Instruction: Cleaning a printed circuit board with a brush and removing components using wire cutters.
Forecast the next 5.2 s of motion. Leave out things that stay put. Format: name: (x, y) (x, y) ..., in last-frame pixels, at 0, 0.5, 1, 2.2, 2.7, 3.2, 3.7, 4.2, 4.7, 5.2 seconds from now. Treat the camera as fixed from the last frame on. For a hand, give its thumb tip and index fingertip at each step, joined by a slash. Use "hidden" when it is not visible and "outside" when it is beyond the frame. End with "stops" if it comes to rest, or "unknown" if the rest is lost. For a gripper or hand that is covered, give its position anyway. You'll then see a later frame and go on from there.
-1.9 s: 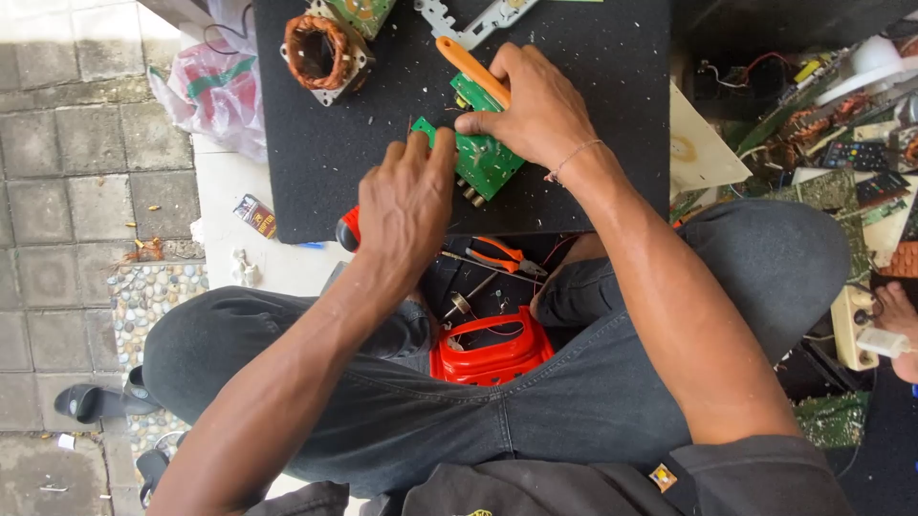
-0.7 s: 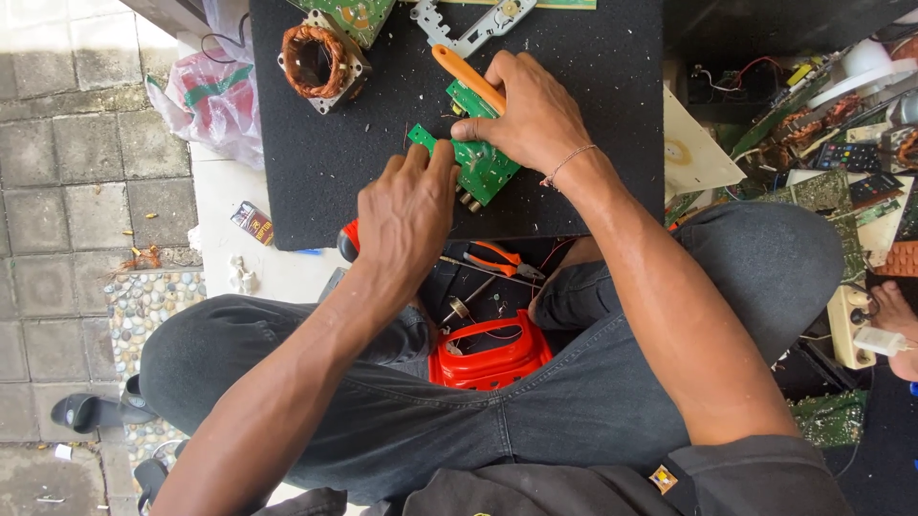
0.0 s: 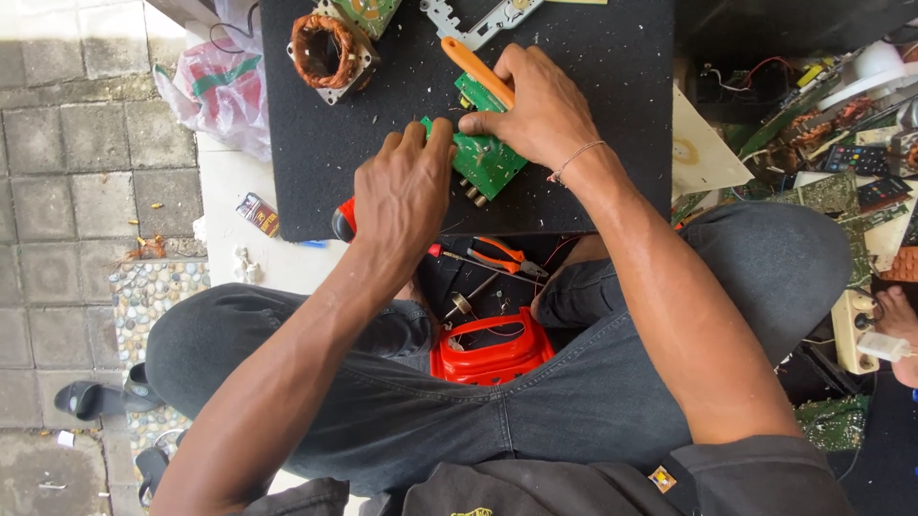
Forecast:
orange-handled brush: (501, 89) (500, 91) (501, 93) (500, 91) (499, 91) (500, 89) (500, 89) (499, 89) (507, 71) (492, 47)
red utility knife: (376, 193) (375, 192) (375, 194) (375, 193) (379, 197) (376, 194) (378, 195) (376, 193) (379, 138) (378, 142)
left hand: (449, 147)/(435, 148) (448, 143)/(434, 148) (447, 145)/(434, 149) (452, 147)/(435, 149) (454, 150)/(438, 155) (447, 144)/(435, 147) (451, 148)/(438, 147) (449, 146)/(436, 146) (409, 106)/(391, 118) (407, 116)/(384, 114)
right hand: (460, 124)/(498, 89) (459, 124)/(499, 91) (460, 129)/(501, 93) (459, 126)/(499, 89) (459, 125)/(499, 90) (458, 124)/(496, 89) (460, 125)/(496, 89) (456, 122)/(496, 89) (478, 83)/(508, 84) (468, 55)/(466, 42)

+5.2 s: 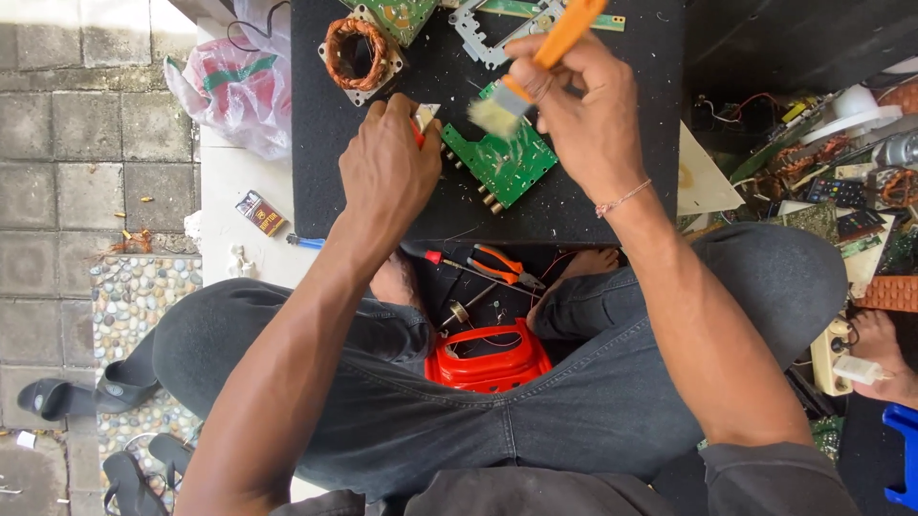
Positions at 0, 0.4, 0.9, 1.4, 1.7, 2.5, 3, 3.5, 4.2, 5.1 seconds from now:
small green notched circuit board: (502, 153) (502, 153) (502, 153) (502, 153) (502, 153) (512, 174) (509, 181) (510, 183) stops
orange-handled brush: (541, 60) hidden (538, 128) (601, 98) (550, 113) (542, 86) stops
red utility knife: (404, 145) (406, 152) (396, 166) (385, 177) (389, 179) (408, 206) (401, 219) (399, 211) (424, 175) (457, 134)
left hand: (435, 122)/(412, 119) (446, 125)/(418, 124) (446, 136)/(420, 148) (440, 144)/(409, 147) (443, 152)/(427, 133) (447, 194)/(440, 197) (456, 217)/(434, 213) (447, 167)/(421, 191) (474, 130)/(472, 144) (485, 128)/(479, 93)
right hand: (516, 67)/(509, 55) (526, 111)/(529, 116) (503, 130)/(515, 144) (565, 84)/(594, 116) (568, 108)/(574, 91) (536, 134)/(546, 105) (531, 147)/(530, 122) (532, 152)/(526, 129) (483, 145)/(482, 145) (520, 95)/(513, 113)

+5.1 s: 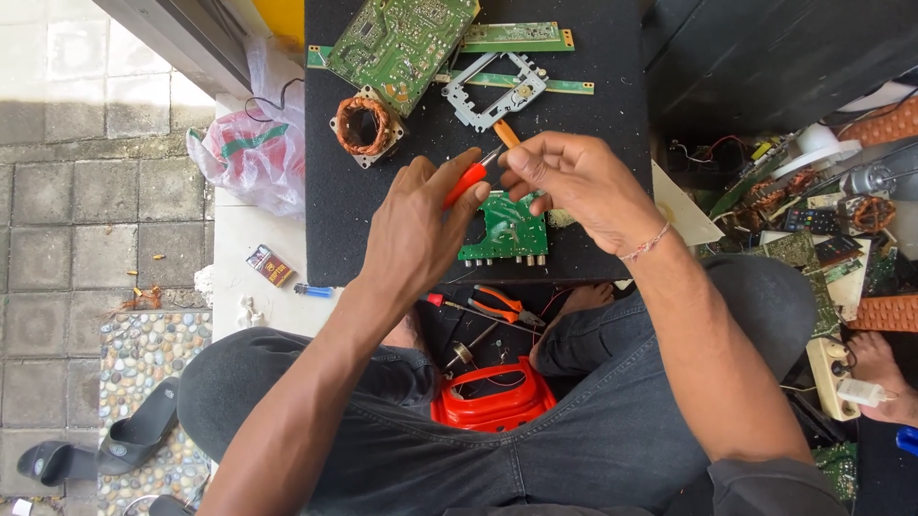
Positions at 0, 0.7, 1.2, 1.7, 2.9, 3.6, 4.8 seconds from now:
red utility knife: (458, 189) (484, 196) (488, 193) (487, 192) (493, 185) (498, 193) (438, 207)
left hand: (482, 183)/(475, 154) (489, 219)/(495, 193) (492, 206)/(507, 172) (489, 208)/(501, 165) (491, 201)/(503, 174) (499, 220)/(511, 181) (474, 180)/(448, 210)
right hand: (510, 154)/(505, 168) (516, 150)/(509, 152) (524, 143)/(517, 144) (522, 144)/(515, 139) (533, 131)/(524, 126) (536, 128)/(531, 128) (529, 141)/(524, 122)

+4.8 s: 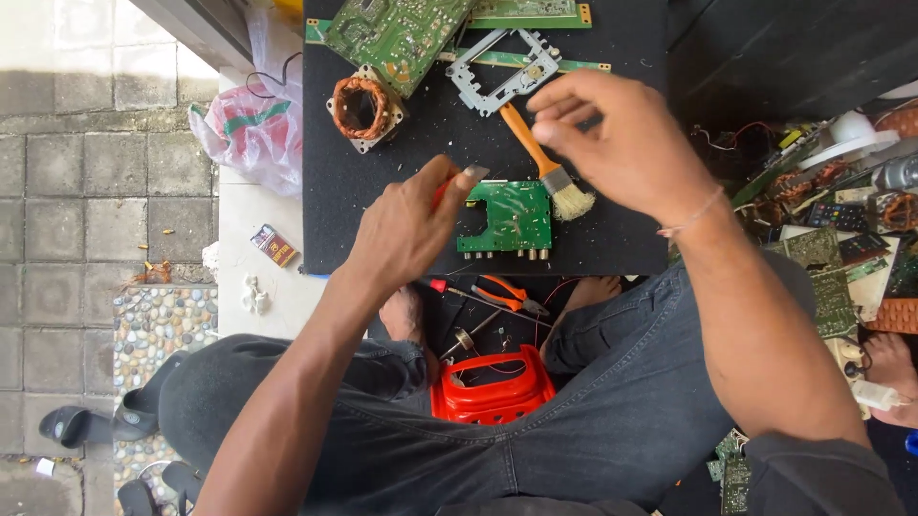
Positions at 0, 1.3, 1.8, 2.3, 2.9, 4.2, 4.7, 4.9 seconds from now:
red utility knife: (435, 199) (420, 219) (419, 225) (418, 226) (420, 226) stops
left hand: (473, 172)/(445, 202) (480, 197)/(481, 188) (483, 202)/(475, 201) (492, 211)/(489, 195) (478, 213)/(479, 212) (488, 213)/(476, 215) (480, 214)/(476, 213) (480, 215)/(478, 214)
right hand: (534, 130)/(530, 109) (489, 193)/(500, 95) stops

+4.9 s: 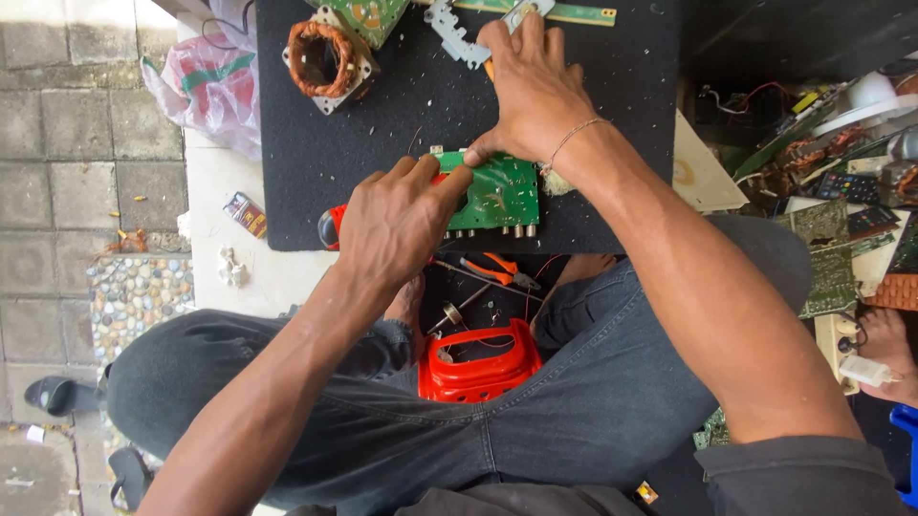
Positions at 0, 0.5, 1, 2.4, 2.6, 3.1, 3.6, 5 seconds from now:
left hand: (450, 184)/(447, 184) (451, 182)/(462, 156) (457, 182)/(445, 184) (456, 179)/(445, 179) (450, 184)/(464, 157) (461, 181)/(465, 154) (458, 177)/(456, 165) (459, 184)/(442, 187)

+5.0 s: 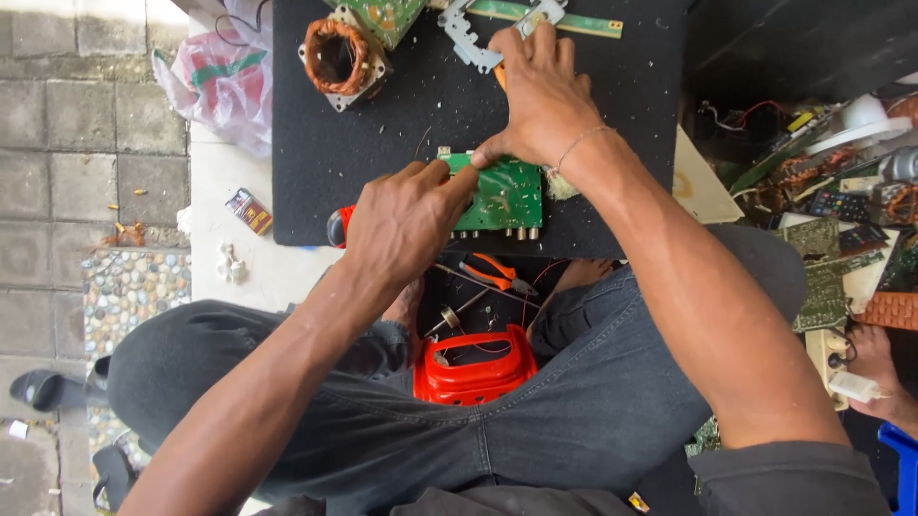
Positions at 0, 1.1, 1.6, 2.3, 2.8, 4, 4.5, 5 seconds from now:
left hand: (471, 188)/(454, 190) (470, 194)/(455, 190) (472, 188)/(453, 196) (458, 183)/(476, 157) (469, 182)/(468, 171) stops

